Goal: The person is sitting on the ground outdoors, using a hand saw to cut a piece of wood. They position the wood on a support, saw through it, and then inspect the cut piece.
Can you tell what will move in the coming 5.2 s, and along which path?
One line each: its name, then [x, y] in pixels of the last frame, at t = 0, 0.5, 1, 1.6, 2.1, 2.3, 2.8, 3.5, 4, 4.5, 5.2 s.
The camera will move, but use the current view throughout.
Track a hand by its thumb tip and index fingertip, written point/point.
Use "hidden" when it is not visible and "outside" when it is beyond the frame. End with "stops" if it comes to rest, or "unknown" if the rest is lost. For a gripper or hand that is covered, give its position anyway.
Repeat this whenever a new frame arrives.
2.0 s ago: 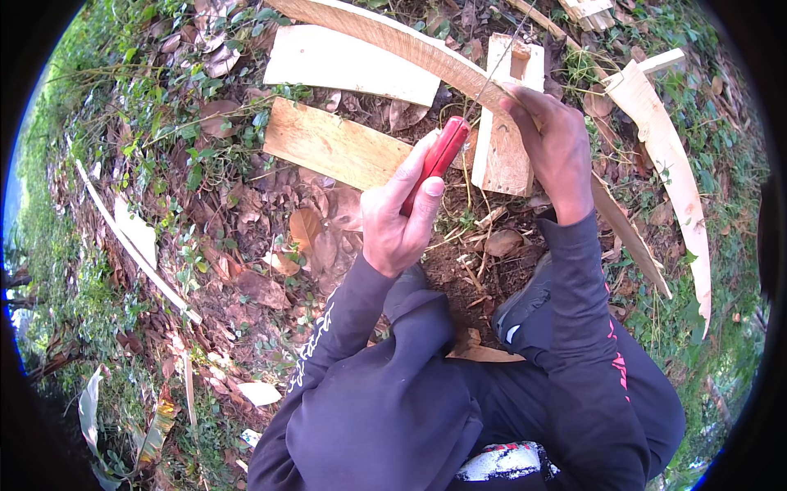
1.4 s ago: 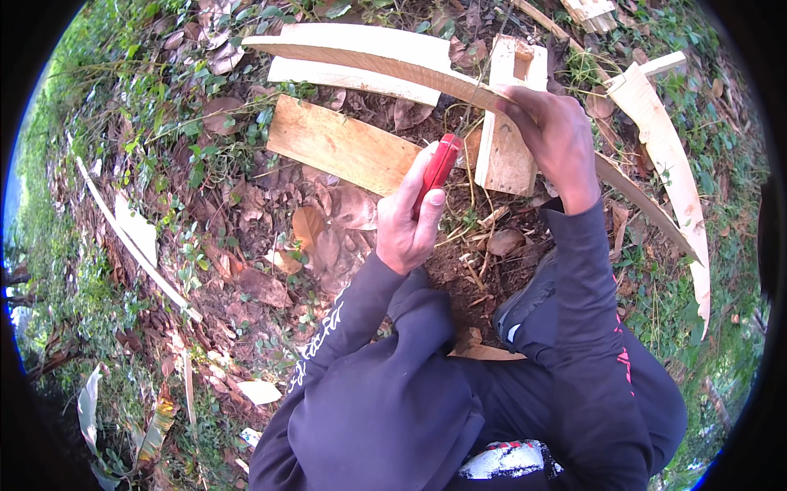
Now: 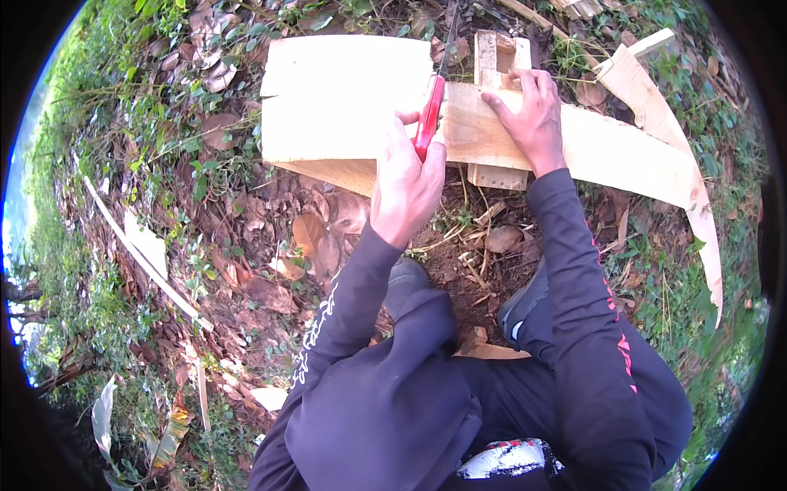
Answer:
red-handled hand saw: [439, 80] [454, 71] [432, 76] [433, 98] [424, 114] [434, 116] [445, 92] [398, 186] [408, 189] [408, 191] [403, 202]
long wooden plank: [484, 125] [480, 127] [475, 128] [472, 126] [472, 127] [471, 127] [472, 110] [472, 107] stops
left hand: [441, 140]/[415, 116] [445, 139]/[429, 103] [412, 144]/[402, 117] [412, 173]/[402, 144] [408, 191]/[394, 157] [425, 192]/[407, 158] [433, 166]/[417, 134] [378, 272]/[362, 238] [385, 277]/[361, 234] [384, 278]/[360, 234] [379, 287]/[354, 244]
right hand: [487, 95]/[515, 77] [482, 96]/[527, 76] [481, 99]/[521, 77] [481, 101]/[521, 80] [480, 101]/[521, 79] [479, 103]/[521, 89] [487, 91]/[529, 100] [534, 83]/[551, 109] [539, 90]/[547, 115] stops

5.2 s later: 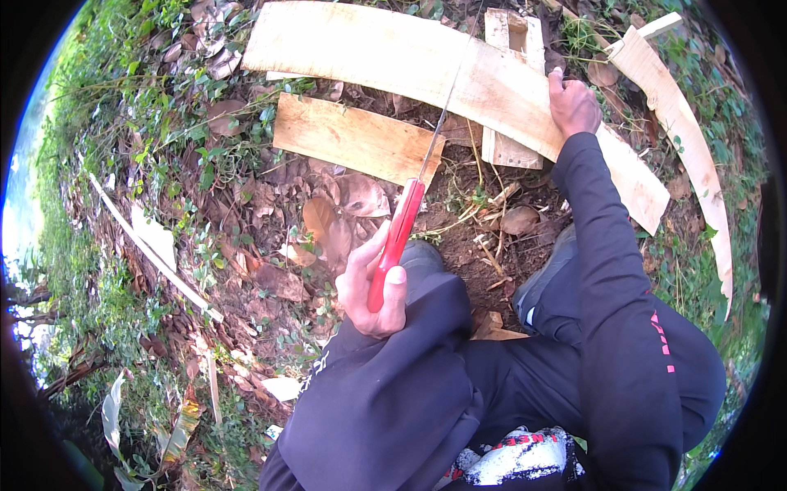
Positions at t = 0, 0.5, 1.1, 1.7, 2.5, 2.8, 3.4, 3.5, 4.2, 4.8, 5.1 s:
red-handled hand saw: [418, 179] [414, 183] [412, 183] [406, 171] [402, 156] [384, 162] [390, 181] [379, 182] [245, 189] [265, 182] [280, 173]
long wooden plank: [481, 83] [482, 82] [486, 85] [486, 78] [487, 76] [487, 79] [487, 91] [480, 89] [464, 107] [466, 146] [461, 141]
left hand: [395, 268]/[367, 224] [388, 269]/[372, 232] [388, 268]/[371, 230] [390, 256]/[372, 220] [367, 247]/[358, 207] [348, 240]/[345, 209] [379, 288]/[343, 233] [361, 277]/[329, 230] [250, 320]/[208, 255] [256, 313]/[217, 235] [268, 307]/[235, 228]
right hand: [553, 70]/[562, 93] [553, 70]/[561, 92] [552, 64]/[559, 87] [542, 48]/[549, 66] [545, 52]/[549, 70] [544, 51]/[549, 69] [511, 40]/[529, 28] [509, 42]/[529, 28] [540, 120]/[557, 94] [545, 172]/[548, 157] [546, 171]/[551, 154]

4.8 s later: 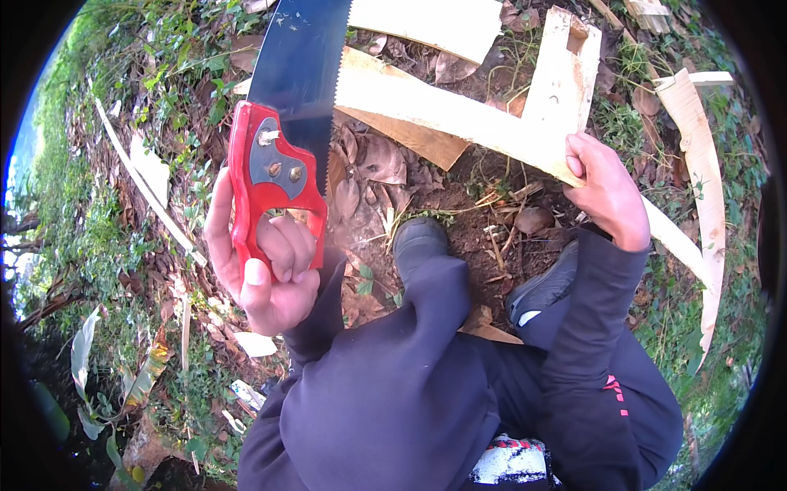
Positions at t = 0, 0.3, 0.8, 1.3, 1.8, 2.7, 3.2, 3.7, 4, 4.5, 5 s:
red-handled hand saw: [290, 117] [310, 110] [430, 122] [443, 115] [480, 76] [514, 43] [509, 45] [458, 98] [490, 60] [501, 41] [480, 84]
long wooden plank: [504, 133] [500, 126] [490, 102] [497, 101] [519, 92] [529, 95] [520, 98] stops
left hand: [250, 267]/[220, 169] [266, 261]/[243, 164] [370, 254]/[346, 165] [392, 241]/[369, 161] [440, 193]/[425, 129] [483, 110]/[481, 72] [476, 114]/[474, 76] [415, 186]/[405, 134] [452, 136]/[444, 86] [464, 114]/[459, 66] [433, 164]/[435, 117]
right hand: [576, 179]/[584, 166] [578, 179]/[588, 164] [583, 172]/[592, 154] [576, 163]/[584, 147] [541, 77]/[538, 69] [556, 39]/[591, 33] [567, 37]/[593, 38] stops

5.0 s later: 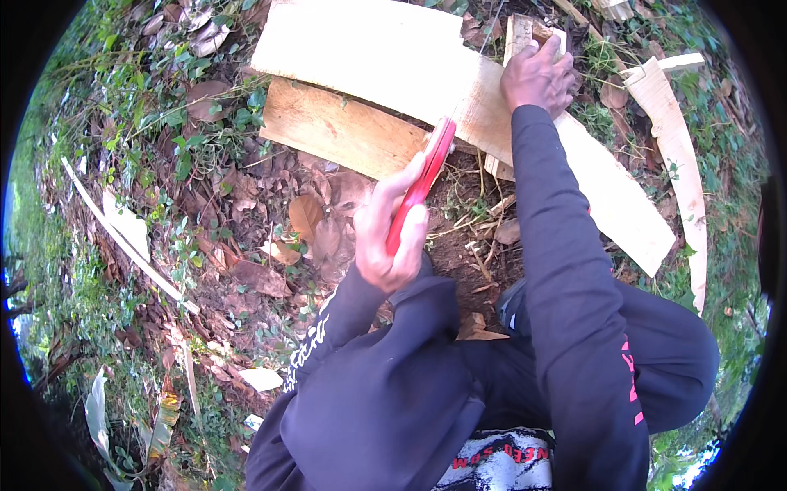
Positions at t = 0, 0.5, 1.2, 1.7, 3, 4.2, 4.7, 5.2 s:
red-handled hand saw: [450, 120] [389, 166] [463, 97] [462, 87] [386, 221] [282, 205] [287, 206] [315, 205]
long wooden plank: [488, 106] [488, 99] [494, 107] [490, 104] [493, 103] [467, 155] [465, 155] [463, 138]
left hand: [411, 211]/[407, 162] [351, 279]/[334, 220] [427, 184]/[426, 132] [430, 174]/[426, 124] [349, 304]/[338, 259] [270, 339]/[238, 259] [272, 339]/[243, 257] [300, 337]/[272, 251]
right hand: [535, 46]/[560, 37] [535, 42]/[558, 35] [532, 44]/[559, 37] [532, 43]/[557, 36] [536, 43]/[561, 38] [534, 222]/[549, 202] [533, 223]/[549, 204] [544, 206]/[556, 188]

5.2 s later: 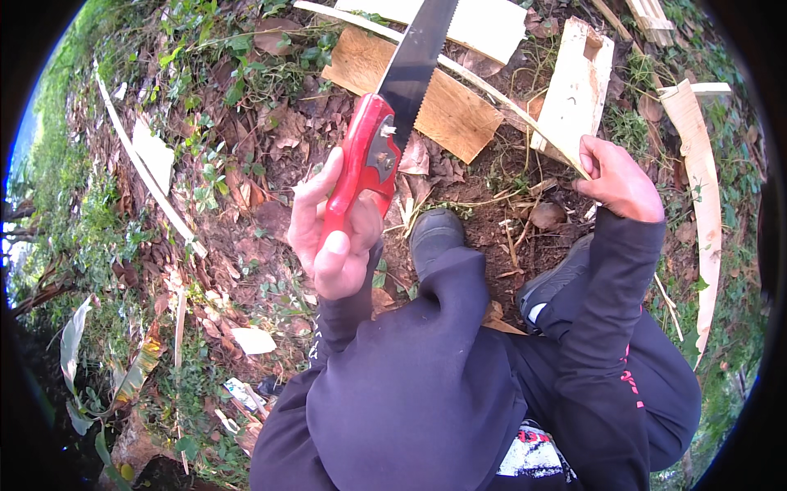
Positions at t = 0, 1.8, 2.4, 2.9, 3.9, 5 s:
red-handled hand saw: [392, 104] outside outside hidden hidden hidden
long wooden plank: [516, 110] [592, 143] stops
left hand: [338, 239]/[329, 148] [246, 39]/outside [315, 22]/outside unknown
right hand: [584, 185]/[596, 168] [585, 153]/[592, 147] [562, 236]/[570, 228] [463, 340]/[468, 329] [754, 299]/[759, 287] [740, 253]/[740, 236]

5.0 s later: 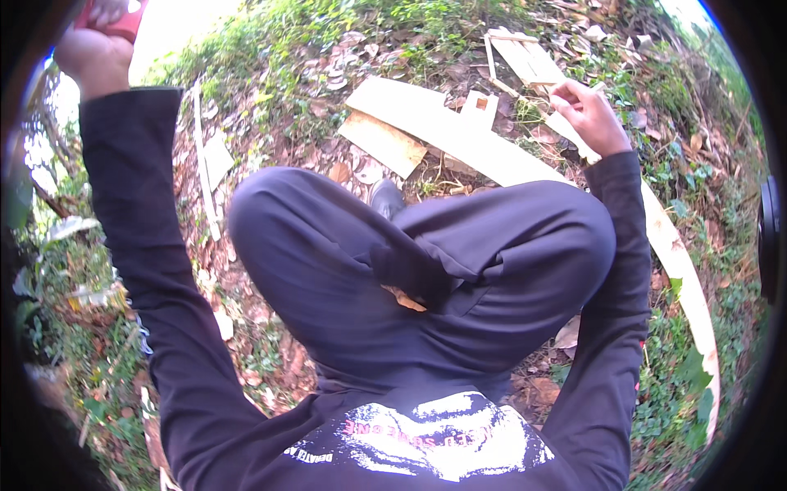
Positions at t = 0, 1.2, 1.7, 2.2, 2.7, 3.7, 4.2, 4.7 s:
red-handled hand saw: [117, 17] [361, 99] [413, 92] [387, 99] [418, 123] [431, 132] stops
long wooden plank: [480, 147] [481, 146] [479, 155] [470, 158] [470, 153] [464, 154] stops
right hand: [554, 102]/[555, 99] [514, 134]/[528, 151] [501, 129]/[509, 137] [495, 128]/[506, 130] [482, 120]/[503, 113] [479, 123]/[494, 118] stops

